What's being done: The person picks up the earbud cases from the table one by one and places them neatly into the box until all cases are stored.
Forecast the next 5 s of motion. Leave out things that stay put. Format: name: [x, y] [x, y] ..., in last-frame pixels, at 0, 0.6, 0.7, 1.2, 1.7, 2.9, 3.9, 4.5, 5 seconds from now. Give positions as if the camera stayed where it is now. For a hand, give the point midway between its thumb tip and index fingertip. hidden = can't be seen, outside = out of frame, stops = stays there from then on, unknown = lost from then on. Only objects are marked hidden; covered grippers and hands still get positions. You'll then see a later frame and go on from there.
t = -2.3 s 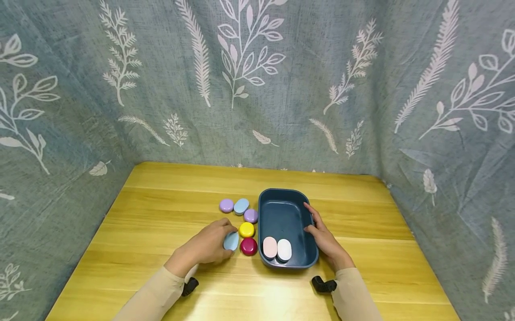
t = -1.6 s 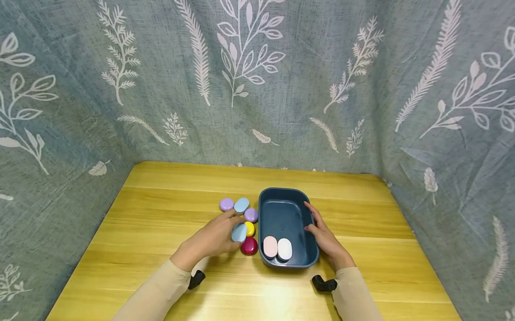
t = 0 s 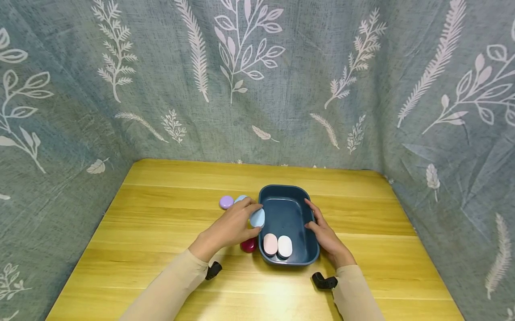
light blue oval earbud case: [257, 218] [263, 217] [265, 216] [268, 218] [271, 222] stops
left hand: [268, 215] [275, 214] [276, 214] [279, 215] [281, 219] stops

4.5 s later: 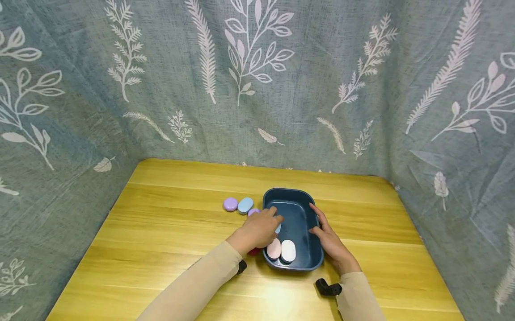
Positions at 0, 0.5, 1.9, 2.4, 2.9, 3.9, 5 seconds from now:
left hand: [285, 225] [285, 225] [290, 219] [286, 214] [281, 213] [266, 220] [264, 241]

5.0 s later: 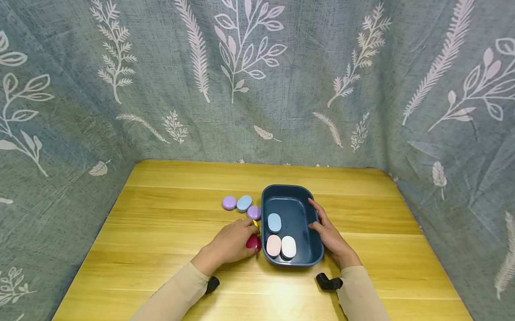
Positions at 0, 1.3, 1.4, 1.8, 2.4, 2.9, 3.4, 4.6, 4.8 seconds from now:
magenta round earbud case: [253, 243] [253, 247] [253, 247] [253, 243] [252, 233] [250, 221] [254, 213] [267, 206] [268, 206]
left hand: [263, 239] [263, 245] [263, 245] [263, 241] [262, 230] [260, 219] [264, 211] [278, 204] [278, 204]

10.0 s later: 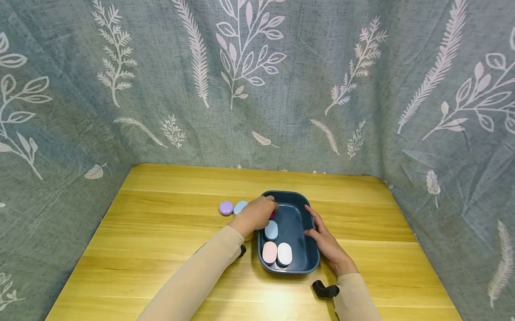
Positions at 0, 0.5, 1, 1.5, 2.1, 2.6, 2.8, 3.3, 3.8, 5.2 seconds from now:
left hand: [280, 212] [279, 211] [279, 209] [272, 208] [261, 211] [257, 225] [257, 227] [257, 231] [257, 233] [256, 228]

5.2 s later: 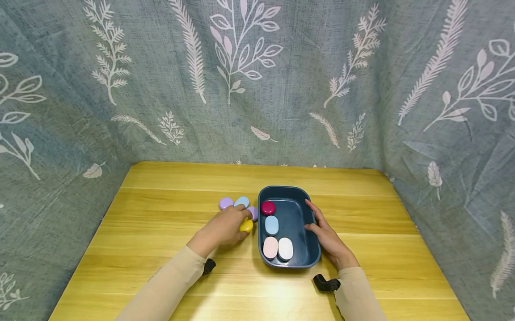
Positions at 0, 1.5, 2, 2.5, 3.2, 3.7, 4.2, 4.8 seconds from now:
yellow round earbud case: [245, 226] [261, 216] [268, 217] [275, 219] [281, 221] [285, 223] stops
left hand: [256, 224] [270, 216] [276, 218] [283, 220] [289, 221] [293, 223] stops

